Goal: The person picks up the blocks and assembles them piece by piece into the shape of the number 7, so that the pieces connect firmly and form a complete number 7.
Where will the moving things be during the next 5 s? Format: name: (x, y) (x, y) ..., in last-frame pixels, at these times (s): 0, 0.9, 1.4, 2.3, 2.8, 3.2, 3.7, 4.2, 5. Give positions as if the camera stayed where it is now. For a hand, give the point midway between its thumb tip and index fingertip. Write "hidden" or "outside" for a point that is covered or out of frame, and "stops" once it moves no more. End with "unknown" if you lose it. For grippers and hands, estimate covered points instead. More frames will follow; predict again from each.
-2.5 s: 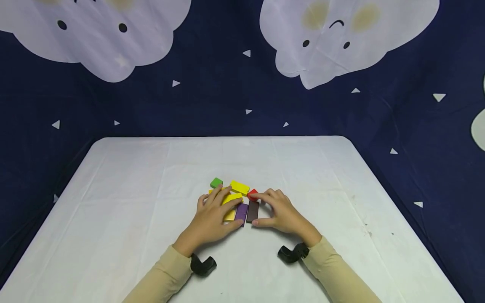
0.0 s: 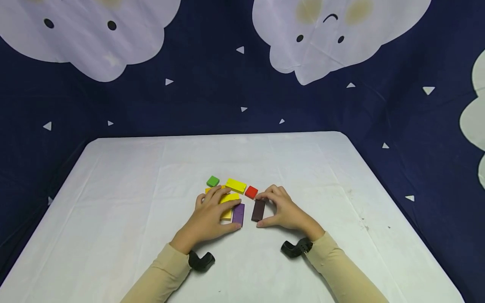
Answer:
dark brown block: (258, 210) (268, 210) (271, 214) stops
purple block: (238, 215) (238, 215) (238, 215) (238, 215) (238, 215) (238, 215) (238, 215) (238, 214) (248, 202)
left hand: (242, 213) (243, 214) (243, 214) (243, 214) (243, 215) (242, 216) (240, 215) (240, 216) (249, 202)
right hand: (256, 213) (266, 212) (269, 216) (270, 220) stops

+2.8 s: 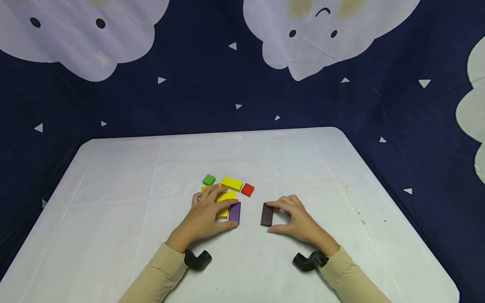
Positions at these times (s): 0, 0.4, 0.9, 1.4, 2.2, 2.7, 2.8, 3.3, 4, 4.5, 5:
purple block: (235, 213) (235, 213) (234, 213) (233, 212) (243, 200) (253, 186) (254, 183) (264, 182) (266, 188) (268, 191) (268, 192)
left hand: (238, 213) (237, 214) (236, 213) (236, 214) (245, 200) (255, 186) (257, 184) (267, 183) (269, 188) stops

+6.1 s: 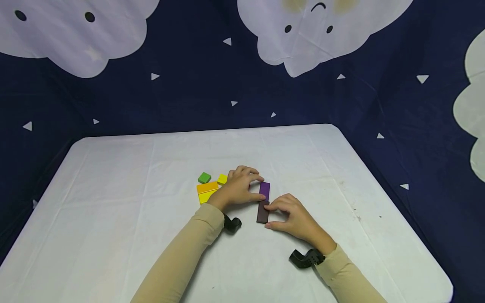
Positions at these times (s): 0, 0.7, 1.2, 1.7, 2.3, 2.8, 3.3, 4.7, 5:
orange block: (208, 188) (208, 188) (208, 188) (208, 188) (208, 188) (208, 188) (207, 186) (193, 195) (193, 196)
left hand: (265, 189) (265, 189) (256, 188) (239, 185) (219, 180) (207, 185) (209, 186) (198, 197) (196, 198)
right hand: (266, 219) (266, 219) (269, 217) (272, 209) (269, 204) stops

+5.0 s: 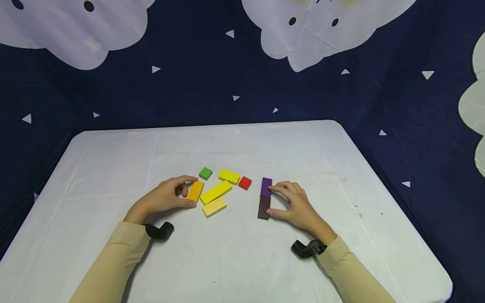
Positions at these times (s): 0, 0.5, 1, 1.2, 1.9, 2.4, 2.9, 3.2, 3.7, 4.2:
orange block: (196, 192) (195, 191) (201, 184) (207, 180) (228, 173) (248, 173) (257, 170) (260, 169) (264, 168) (264, 168)
left hand: (197, 193) (198, 193) (204, 185) (210, 180) (230, 173) (250, 172) (259, 171) (263, 170) (266, 168) (267, 168)

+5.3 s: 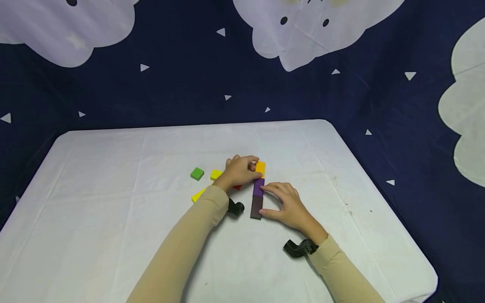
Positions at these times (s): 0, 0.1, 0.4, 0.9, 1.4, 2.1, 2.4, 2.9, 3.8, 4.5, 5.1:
long yellow block: (199, 196) (199, 196) (199, 196) (199, 196) (199, 196) (199, 196) (199, 196) (199, 196) (213, 195) (202, 200) (190, 214)
left hand: (261, 167) (261, 168) (258, 169) (258, 176) (256, 188) (237, 190) (225, 190) (214, 190) (205, 196) (192, 202) (187, 210)
right hand: (261, 200) (261, 200) (261, 201) (265, 201) (272, 198) (273, 195) (272, 192) (266, 189) (259, 187) stops

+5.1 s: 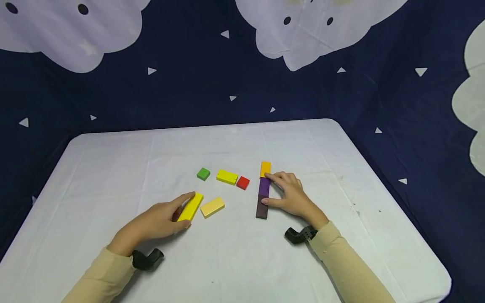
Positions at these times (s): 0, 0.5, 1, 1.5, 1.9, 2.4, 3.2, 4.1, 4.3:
long yellow block: (190, 208) (191, 219) (191, 217) (193, 206) (208, 190) (228, 167) (244, 155) (253, 149) (255, 150)
left hand: (193, 209) (195, 220) (195, 220) (196, 209) (210, 191) (230, 168) (246, 155) (254, 149) (256, 150)

